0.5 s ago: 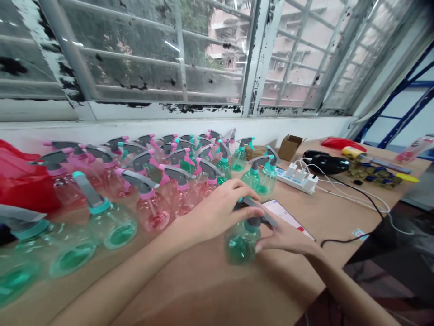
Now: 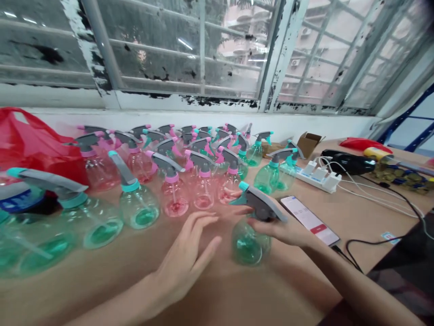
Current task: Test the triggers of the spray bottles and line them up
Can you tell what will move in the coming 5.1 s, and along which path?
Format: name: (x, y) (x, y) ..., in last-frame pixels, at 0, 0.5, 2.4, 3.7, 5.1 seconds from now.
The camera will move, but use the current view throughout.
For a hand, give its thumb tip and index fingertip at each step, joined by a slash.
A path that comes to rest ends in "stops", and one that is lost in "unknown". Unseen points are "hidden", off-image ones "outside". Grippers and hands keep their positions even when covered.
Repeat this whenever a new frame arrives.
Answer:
green spray bottle with grey and teal trigger head: (252, 229) (215, 231) (216, 223) stops
left hand: (215, 237)/(220, 222) (197, 260)/(198, 231) (200, 264)/(200, 230) (200, 265)/(203, 241) (200, 266)/(203, 239)
right hand: (248, 223)/(232, 195) (213, 227)/(211, 218) (205, 206)/(209, 217) (205, 207)/(205, 208) (204, 209)/(198, 195)

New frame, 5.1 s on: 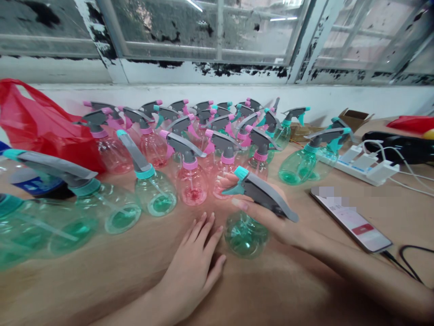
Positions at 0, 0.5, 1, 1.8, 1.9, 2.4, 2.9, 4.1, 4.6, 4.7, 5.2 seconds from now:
green spray bottle with grey and teal trigger head: (249, 220) (250, 222) (250, 222) (251, 221) (251, 221) (251, 222) (252, 219) (294, 173) (280, 164) (279, 163) (277, 160)
right hand: (233, 203)/(224, 185) (231, 205)/(235, 202) (236, 204)/(227, 196) (238, 203)/(228, 203) (238, 202)/(230, 202) (233, 206)/(239, 206) (234, 220)/(227, 187) (291, 177)/(301, 161) (274, 162)/(281, 149) (274, 161)/(280, 148) (272, 158)/(277, 145)

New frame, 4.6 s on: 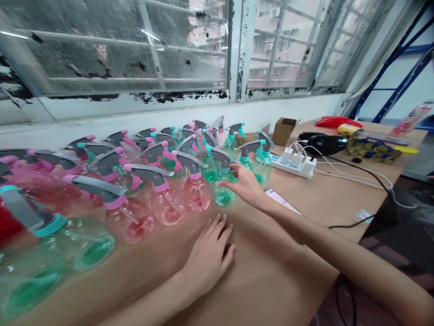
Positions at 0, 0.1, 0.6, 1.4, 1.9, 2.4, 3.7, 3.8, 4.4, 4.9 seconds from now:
green spray bottle with grey and teal trigger head: (245, 159) (245, 159) (245, 159) (245, 159) (247, 162) (270, 184) hidden hidden outside hidden
left hand: (231, 246)/(233, 227) (231, 246)/(233, 227) (230, 248)/(233, 229) (229, 246)/(233, 228) (229, 245)/(233, 228) (235, 236)/(220, 198) outside/(187, 260) outside/(185, 260) outside/(180, 261) outside/(184, 260)
right hand: (217, 182)/(223, 168) (217, 181)/(222, 168) (215, 178)/(220, 165) (252, 166)/(256, 167) (233, 170)/(244, 158) (250, 208)/(246, 181) (180, 262)/(173, 249) (173, 265)/(168, 253) (166, 271)/(158, 248) (169, 295)/(155, 249)

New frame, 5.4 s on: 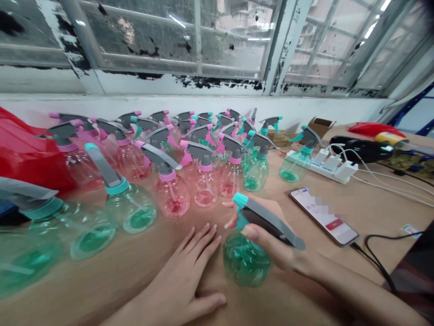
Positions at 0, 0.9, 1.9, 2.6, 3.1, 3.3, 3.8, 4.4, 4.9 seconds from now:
green spray bottle with grey and teal trigger head: (250, 244) hidden (252, 245) (252, 245) (254, 249) (255, 248) (254, 250) (258, 250) (255, 241)

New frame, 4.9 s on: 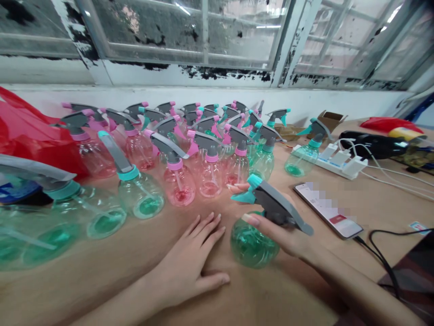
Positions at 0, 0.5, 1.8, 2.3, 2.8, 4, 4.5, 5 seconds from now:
green spray bottle with grey and teal trigger head: (258, 226) (258, 228) (285, 154) (287, 158) stops
green spray bottle with grey and teal trigger head: (303, 153) (303, 153) (303, 153) (317, 143) (366, 143) (154, 282) (149, 268) (160, 249)
right hand: (242, 219)/(237, 198) (250, 244)/(254, 209) (282, 154)/(286, 144) (319, 142)/(321, 143) (341, 138)/(337, 139) (130, 296)/(137, 247) (177, 241)/(151, 230) (171, 226)/(177, 236)

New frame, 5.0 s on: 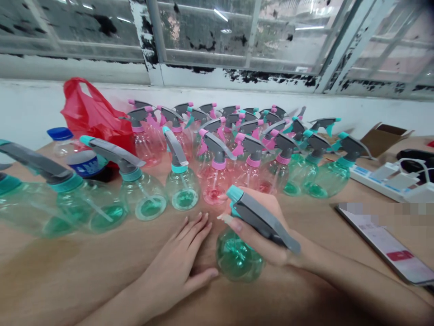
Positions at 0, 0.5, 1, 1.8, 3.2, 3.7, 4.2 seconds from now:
right hand: (230, 220)/(236, 231) (226, 231)/(214, 208) (224, 231)/(209, 202) (231, 235)/(221, 223) (229, 236)/(226, 222) (229, 230)/(223, 214) (230, 230)/(219, 205)

